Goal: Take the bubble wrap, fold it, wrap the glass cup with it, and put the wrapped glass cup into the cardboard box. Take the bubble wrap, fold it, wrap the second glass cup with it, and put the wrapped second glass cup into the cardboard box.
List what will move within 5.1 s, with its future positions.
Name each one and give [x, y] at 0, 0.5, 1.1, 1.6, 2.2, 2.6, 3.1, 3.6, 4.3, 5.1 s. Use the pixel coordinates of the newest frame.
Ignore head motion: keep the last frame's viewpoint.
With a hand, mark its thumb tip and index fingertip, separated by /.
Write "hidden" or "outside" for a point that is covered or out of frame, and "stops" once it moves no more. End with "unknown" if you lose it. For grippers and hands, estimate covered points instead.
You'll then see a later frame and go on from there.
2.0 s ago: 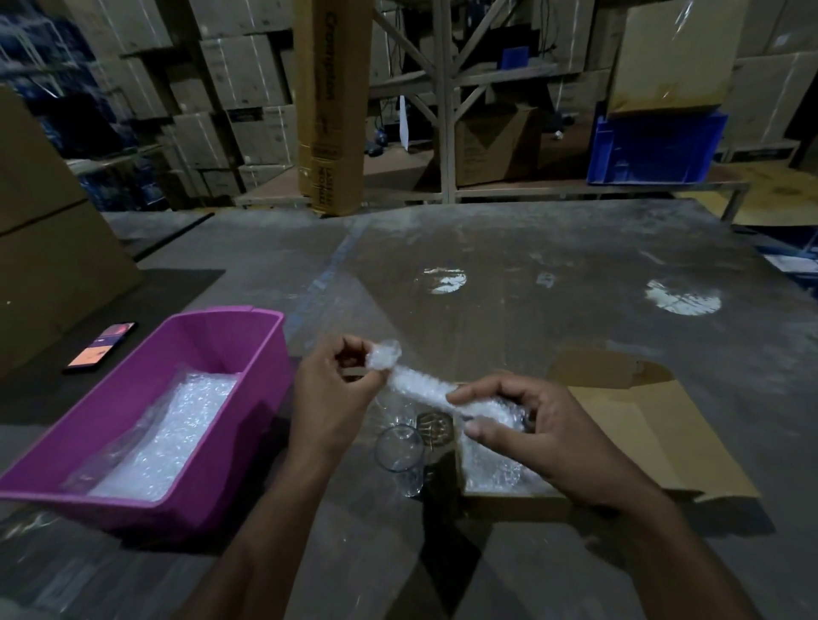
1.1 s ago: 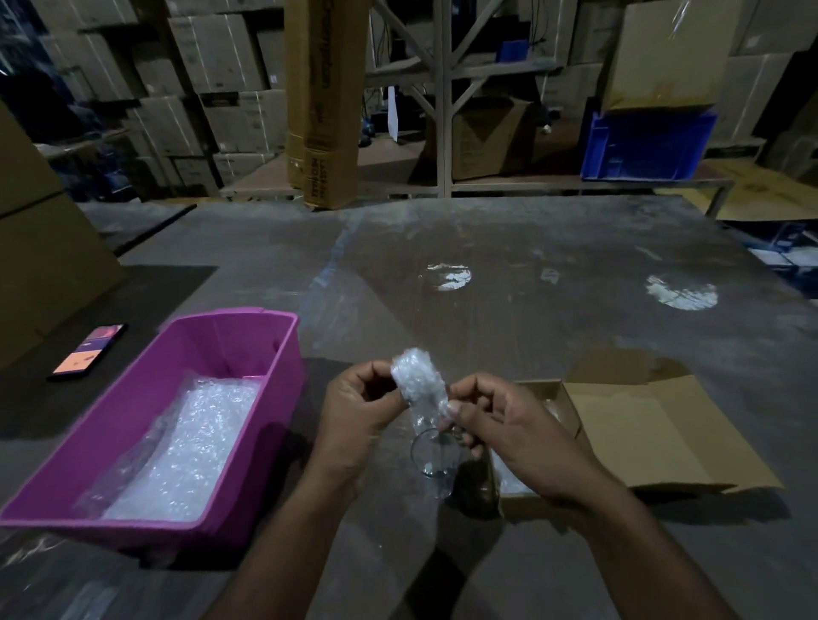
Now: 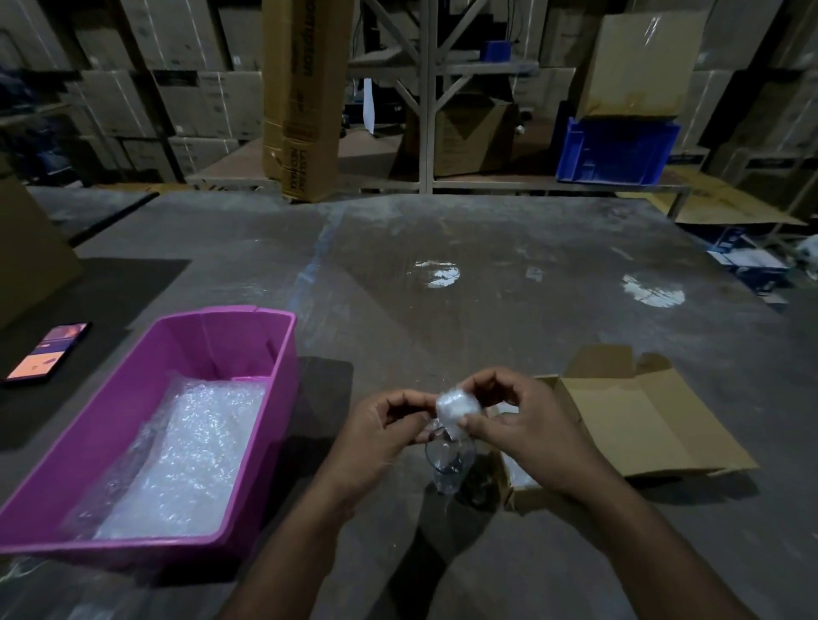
small bubble wrap sheet: [456, 409] [439, 446] [435, 458] [438, 457] [443, 455] [441, 454] [449, 468] stops
clear bubble wrap sheet: hidden hidden hidden hidden hidden hidden hidden [171, 459] [186, 415] [436, 386]
clear bubble wrap sheet: hidden hidden hidden hidden hidden hidden hidden hidden [172, 450] [278, 378]
left hand: [430, 415]/[444, 403] [444, 473]/[429, 412] [450, 476]/[436, 428] [454, 477]/[437, 435] [447, 477]/[437, 432] [450, 478]/[435, 428] [259, 404]/[257, 404] [182, 506]/[143, 451] [196, 388]/[202, 385] [233, 345]/[237, 307]
right hand: [460, 418]/[460, 394] [456, 458]/[451, 451] [452, 464]/[448, 457] [447, 470]/[446, 463] [479, 487]/[462, 487] [472, 472]/[450, 469] [359, 420]/[323, 425] [224, 457]/[189, 468] [223, 378]/[228, 379] [455, 343]/[450, 337]

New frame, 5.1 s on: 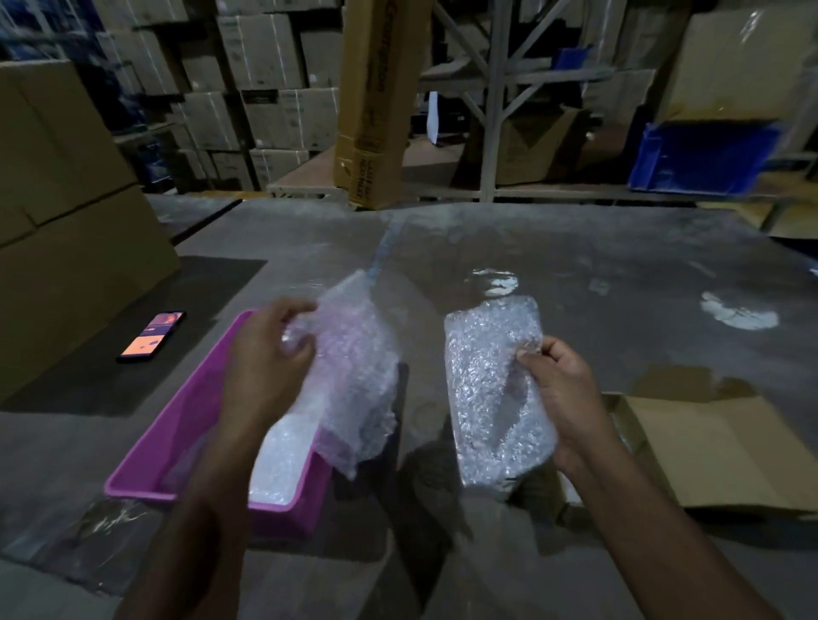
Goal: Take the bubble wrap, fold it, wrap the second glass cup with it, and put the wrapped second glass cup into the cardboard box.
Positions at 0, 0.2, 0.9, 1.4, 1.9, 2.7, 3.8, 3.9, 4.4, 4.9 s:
clear bubble wrap sheet: [496, 390] [516, 393] [414, 409] [448, 396] [481, 369] [534, 374] [541, 367] [541, 364] stops
clear bubble wrap sheet: [348, 371] [287, 387] [257, 440] stops
left hand: [311, 338]/[316, 304] [232, 376]/[236, 351] [342, 377]/[341, 383] [428, 357]/[444, 369] [439, 310]/[452, 336] [496, 350]/[476, 315] [474, 318]/[457, 279] [466, 313]/[452, 272] [497, 377]/[496, 325] [498, 348]/[499, 358]
right hand: [515, 350]/[511, 344] [533, 349]/[526, 351] [405, 367]/[408, 360] [441, 391]/[442, 354] [568, 375]/[600, 327] [601, 349]/[656, 318] [609, 330]/[620, 303] [607, 332]/[605, 306] [583, 378]/[584, 333] [591, 341]/[591, 353]

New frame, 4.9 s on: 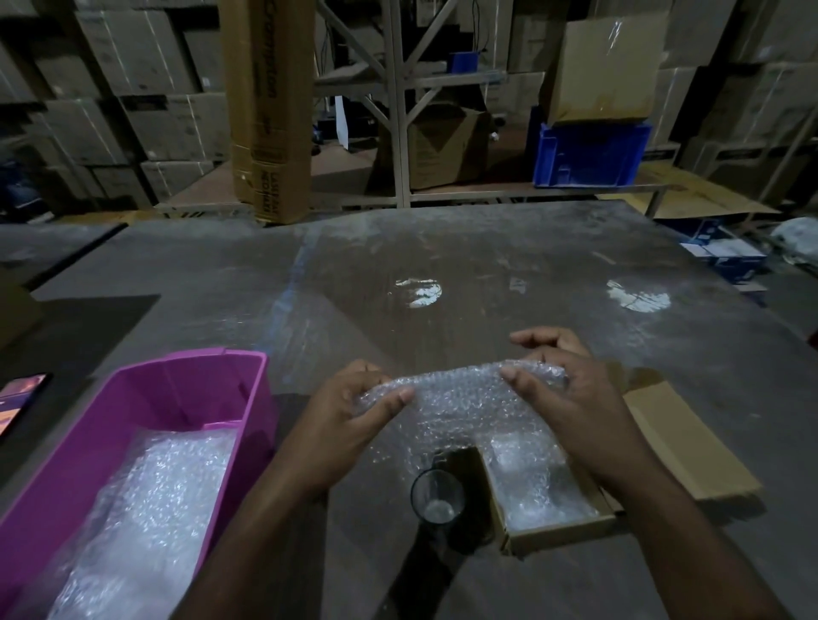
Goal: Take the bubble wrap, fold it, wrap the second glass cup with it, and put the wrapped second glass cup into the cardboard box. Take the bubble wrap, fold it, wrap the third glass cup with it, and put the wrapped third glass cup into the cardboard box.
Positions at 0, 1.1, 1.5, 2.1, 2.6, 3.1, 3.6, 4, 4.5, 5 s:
clear bubble wrap sheet: [460, 403] [454, 378] [440, 390] [429, 415] [437, 451] [433, 502] [433, 500] [429, 500] [434, 511] [434, 511]
left hand: [412, 391]/[416, 400] [427, 386]/[428, 372] [441, 405]/[431, 390] [417, 421]/[414, 410] [403, 447]/[407, 441] [431, 529]/[425, 470] [433, 520]/[425, 471] [431, 525]/[424, 472] [414, 517]/[410, 463] [184, 481]/[163, 493]
right hand: [507, 371]/[509, 382] [469, 385]/[468, 381] [458, 366]/[452, 369] [438, 430]/[444, 390] [440, 463]/[442, 436] [444, 500]/[429, 485] [469, 509]/[434, 504] [476, 535]/[448, 533] [483, 486]/[434, 479] [349, 524]/[317, 524]

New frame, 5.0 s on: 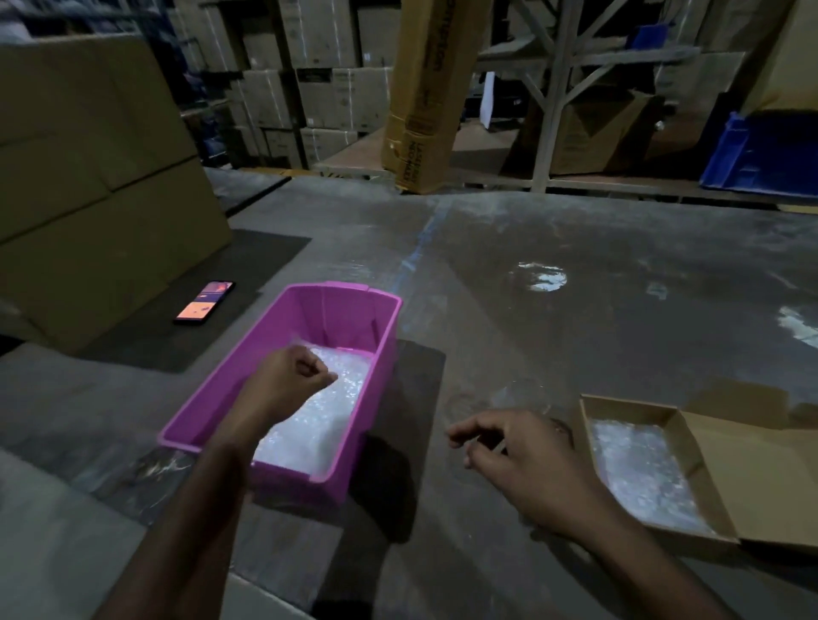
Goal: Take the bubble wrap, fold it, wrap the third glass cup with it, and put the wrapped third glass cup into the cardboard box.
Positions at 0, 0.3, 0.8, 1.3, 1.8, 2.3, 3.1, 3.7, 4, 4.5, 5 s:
clear bubble wrap sheet: [313, 419] [313, 419] [308, 410] [299, 404] [299, 399] [438, 403] [535, 396] [528, 396] [502, 395] [522, 401] [515, 385]
left hand: [336, 376]/[321, 379] [303, 444]/[285, 415] [286, 436]/[270, 405] [292, 403]/[275, 385] [337, 354]/[334, 340] [421, 349]/[415, 314] [481, 361]/[484, 347] [503, 411]/[481, 396] [483, 376]/[477, 402] [503, 402]/[524, 405] [508, 389]/[521, 354]
right hand: [469, 443]/[443, 433] [414, 442]/[399, 436] [415, 436]/[402, 432] [398, 444]/[385, 438] [396, 419]/[394, 374] [472, 359]/[473, 341] [578, 386]/[630, 350] [566, 410]/[578, 403] [523, 424]/[536, 426] [541, 425]/[534, 397] [534, 394]/[527, 380]

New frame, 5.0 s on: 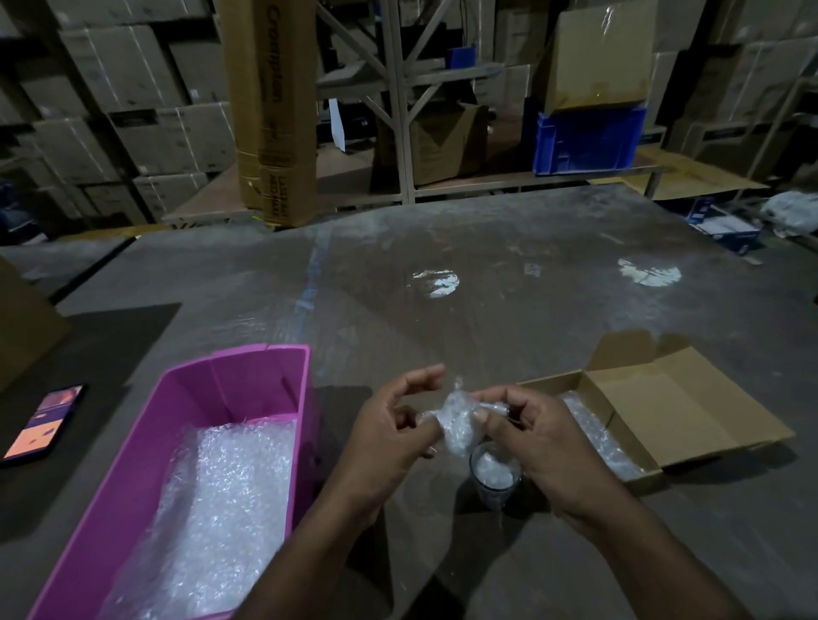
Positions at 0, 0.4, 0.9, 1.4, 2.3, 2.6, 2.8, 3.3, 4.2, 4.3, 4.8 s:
clear bubble wrap sheet: [460, 417] [464, 404] [472, 384] [455, 372] [464, 403] [455, 420] [453, 422] [459, 419] [462, 433] stops
left hand: [449, 416]/[451, 376] [470, 411]/[456, 397] [465, 399]/[436, 361] [456, 375]/[452, 364] [458, 418]/[427, 384] [480, 434]/[451, 385] [480, 435]/[447, 387] [475, 438]/[441, 385] [475, 437]/[438, 382] [473, 436]/[434, 377] [298, 452]/[282, 430]
right hand: [475, 413]/[464, 400] [481, 378]/[480, 382] [475, 400]/[489, 376] [468, 381]/[464, 368] [465, 407]/[463, 391] [468, 413]/[458, 407] [461, 414]/[460, 407] [493, 424]/[457, 421] [503, 393]/[470, 404] [498, 373]/[461, 386] [336, 408]/[319, 407]

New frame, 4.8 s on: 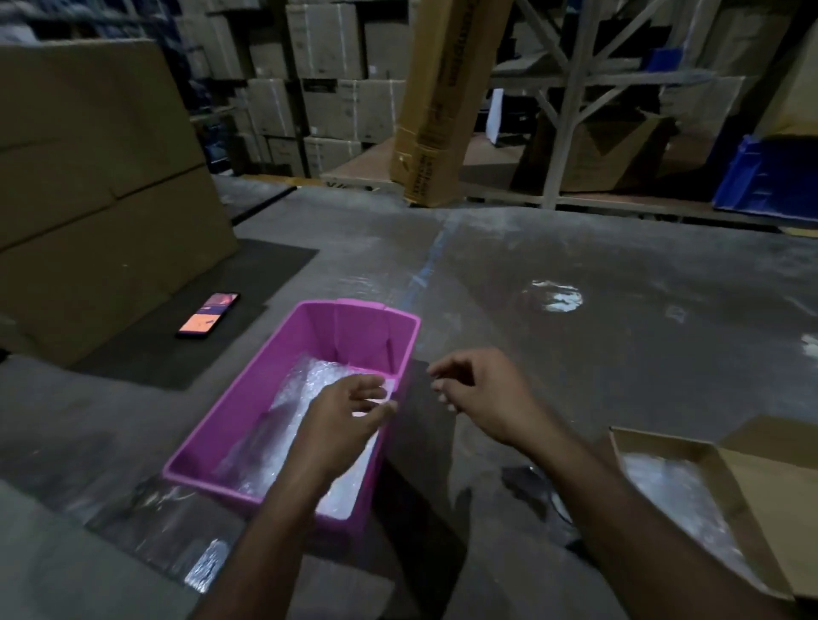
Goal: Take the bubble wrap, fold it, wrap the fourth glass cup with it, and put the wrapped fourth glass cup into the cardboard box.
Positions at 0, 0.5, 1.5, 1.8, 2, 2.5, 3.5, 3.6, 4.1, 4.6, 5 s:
large-bubble wrap sheet: [304, 422] [321, 426] [401, 360] [487, 361] [534, 411] [574, 408] [591, 408] [590, 412] [586, 408] stops
left hand: [394, 407]/[385, 383] [276, 426]/[271, 411] [359, 352]/[363, 336] [455, 339]/[472, 346] [480, 348]/[479, 345] [485, 354]/[483, 328] [511, 346]/[529, 348] [510, 348]/[523, 354] [512, 381]/[519, 375] [531, 380]/[511, 362] [518, 390]/[499, 378]
right hand: [438, 381]/[425, 375] [339, 495]/[338, 485] [481, 307]/[460, 319] [554, 362]/[538, 340] [603, 384]/[609, 371] [671, 415]/[682, 392] [663, 395]/[672, 392] [645, 421]/[657, 392] [674, 411]/[655, 403] [658, 411]/[655, 393] [654, 415]/[651, 412]

